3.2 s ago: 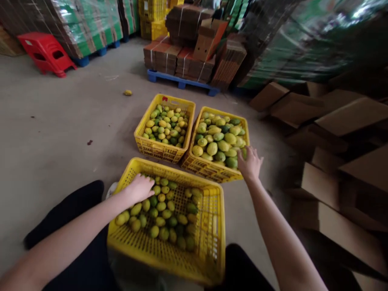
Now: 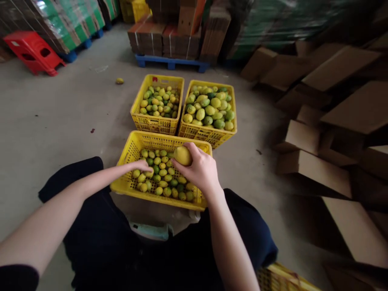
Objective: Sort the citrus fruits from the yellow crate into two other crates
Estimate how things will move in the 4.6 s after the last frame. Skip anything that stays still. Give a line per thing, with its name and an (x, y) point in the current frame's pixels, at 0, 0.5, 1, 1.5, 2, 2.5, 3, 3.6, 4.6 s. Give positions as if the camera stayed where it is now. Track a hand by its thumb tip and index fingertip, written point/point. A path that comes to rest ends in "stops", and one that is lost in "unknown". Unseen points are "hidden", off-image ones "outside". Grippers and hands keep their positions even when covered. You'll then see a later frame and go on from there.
yellow lemon: (182, 156) (192, 149) (185, 142) (187, 140) (186, 142) (184, 145) (182, 147) (179, 153) (176, 150)
yellow lemon: hidden (138, 125) (155, 134) (162, 139) (163, 138) (163, 140) (166, 141) (154, 143) (150, 148)
right hand: (173, 159)/(182, 148) (189, 149)/(184, 140) (185, 146)/(180, 134) (185, 146)/(190, 132) (178, 150)/(195, 139) (176, 155)/(194, 140) (185, 138)/(178, 145) (181, 137)/(177, 145) (183, 139)/(177, 142)

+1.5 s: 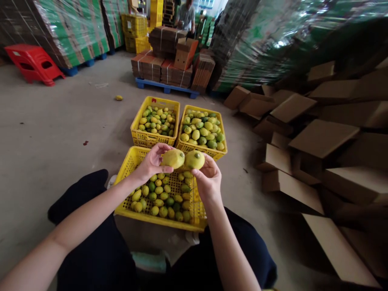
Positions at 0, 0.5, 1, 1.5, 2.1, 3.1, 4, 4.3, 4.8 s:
yellow lemon: (195, 160) (194, 162) (193, 164) (188, 166) (184, 172) (181, 169) (162, 161) (159, 166) (160, 178)
yellow lemon: (173, 158) (174, 157) (174, 159) (173, 159) (161, 160) (158, 166) (163, 175) (174, 166) (172, 168)
left hand: (173, 170)/(168, 150) (173, 169)/(171, 149) (174, 169)/(173, 151) (169, 153)/(174, 160) (164, 149)/(170, 154) (159, 155)/(162, 156) (162, 149)/(166, 154) (165, 152)/(165, 156) (178, 172)/(177, 166)
right hand: (194, 166)/(196, 152) (188, 169)/(201, 159) (186, 174)/(201, 160) (192, 158)/(184, 163) (187, 157)/(182, 163) (188, 158)/(180, 160) (152, 185)/(162, 164) (165, 173)/(174, 155) (173, 179)/(172, 157)

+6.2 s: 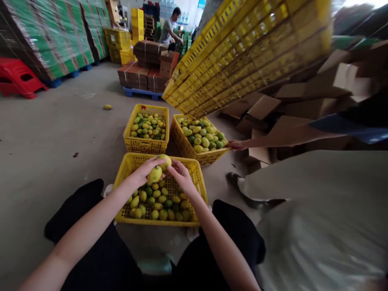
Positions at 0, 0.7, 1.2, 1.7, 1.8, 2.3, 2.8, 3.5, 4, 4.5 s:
yellow lemon: (155, 174) (156, 174) (156, 171) (157, 158) (157, 157) (157, 157) (155, 161) (160, 168) (155, 164) (135, 152)
yellow lemon: (164, 162) (166, 165) (171, 165) (172, 163) (174, 163) (178, 163) (182, 166) (180, 170) (177, 173) (160, 145)
left hand: (166, 160)/(166, 160) (169, 164)/(169, 164) (163, 157)/(166, 161) (152, 157)/(161, 146) (152, 154)/(162, 146) (150, 148)/(160, 149) (155, 150)/(163, 157) (157, 159)/(159, 154) (152, 157)/(156, 149) (137, 147)/(140, 139)
right hand: (168, 167)/(167, 162) (163, 169)/(164, 160) (167, 169)/(171, 159) (174, 164)/(175, 159) (177, 163)/(176, 158) (184, 160)/(177, 160) (187, 161)/(181, 158) (184, 162)/(184, 159) (177, 166)/(176, 164) (169, 140)/(166, 142)

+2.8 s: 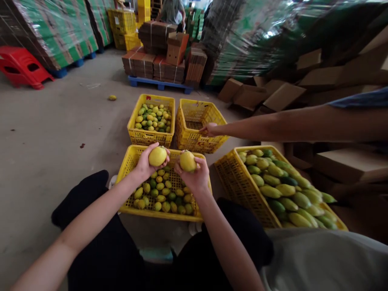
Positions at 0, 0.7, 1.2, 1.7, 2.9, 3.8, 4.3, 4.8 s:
yellow lemon: (158, 156) (163, 163) (157, 159) (136, 146) (195, 140) (204, 136) stops
yellow lemon: (187, 162) (184, 166) (182, 168) (165, 138) hidden hidden hidden hidden
pointed yellow lemon: hidden hidden hidden hidden hidden hidden (143, 197) (180, 156)
left hand: (158, 144)/(167, 151) (160, 154)/(163, 148) (155, 151)/(159, 143) (140, 140)/(143, 132) (186, 128)/(191, 136) (151, 195)/(150, 190) (140, 204)/(146, 197) (183, 158)/(180, 159)
right hand: (193, 157)/(186, 153) (189, 157)/(189, 154) (182, 160)/(181, 158) (174, 133)/(171, 135) (236, 146)/(240, 143) (215, 149)/(217, 146) (228, 156)/(229, 154) (204, 150)/(204, 150)

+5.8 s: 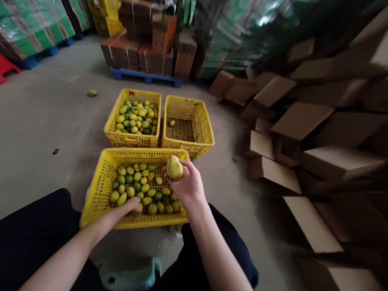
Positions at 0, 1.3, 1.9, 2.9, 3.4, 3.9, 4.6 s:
pointed yellow lemon: (175, 168) (158, 157) (144, 161) (151, 162) (135, 161) (122, 160) (113, 164)
pale green lemon: (138, 208) (121, 153) (119, 159) (110, 157) (125, 170) (134, 169) (133, 167)
left hand: (157, 201)/(155, 195) (124, 163)/(118, 146) (113, 163)/(124, 148) (110, 142)/(118, 149) (121, 156)/(129, 150) (121, 148)/(123, 151) (115, 143)/(116, 152)
right hand: (179, 160)/(175, 157) (150, 161)/(160, 145) (137, 169)/(147, 148) (158, 152)/(147, 151) (131, 162)/(136, 148) (123, 167)/(130, 159) (137, 161)/(136, 155)

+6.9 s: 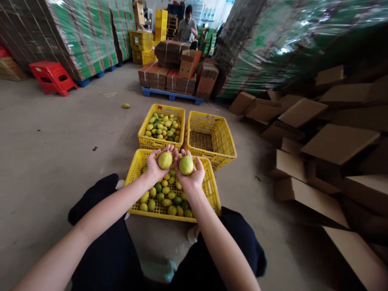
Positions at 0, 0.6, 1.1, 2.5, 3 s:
pointed yellow lemon: (165, 160) (160, 156) (139, 142) hidden hidden
pale green lemon: (186, 165) (182, 167) (159, 179) hidden hidden
left hand: (162, 151)/(167, 144) (157, 147)/(161, 139) (137, 136)/(140, 127) unknown
right hand: (194, 157)/(189, 151) (183, 160)/(180, 155) (163, 159)/(161, 159) (228, 156)/(234, 157) (245, 163)/(243, 161)

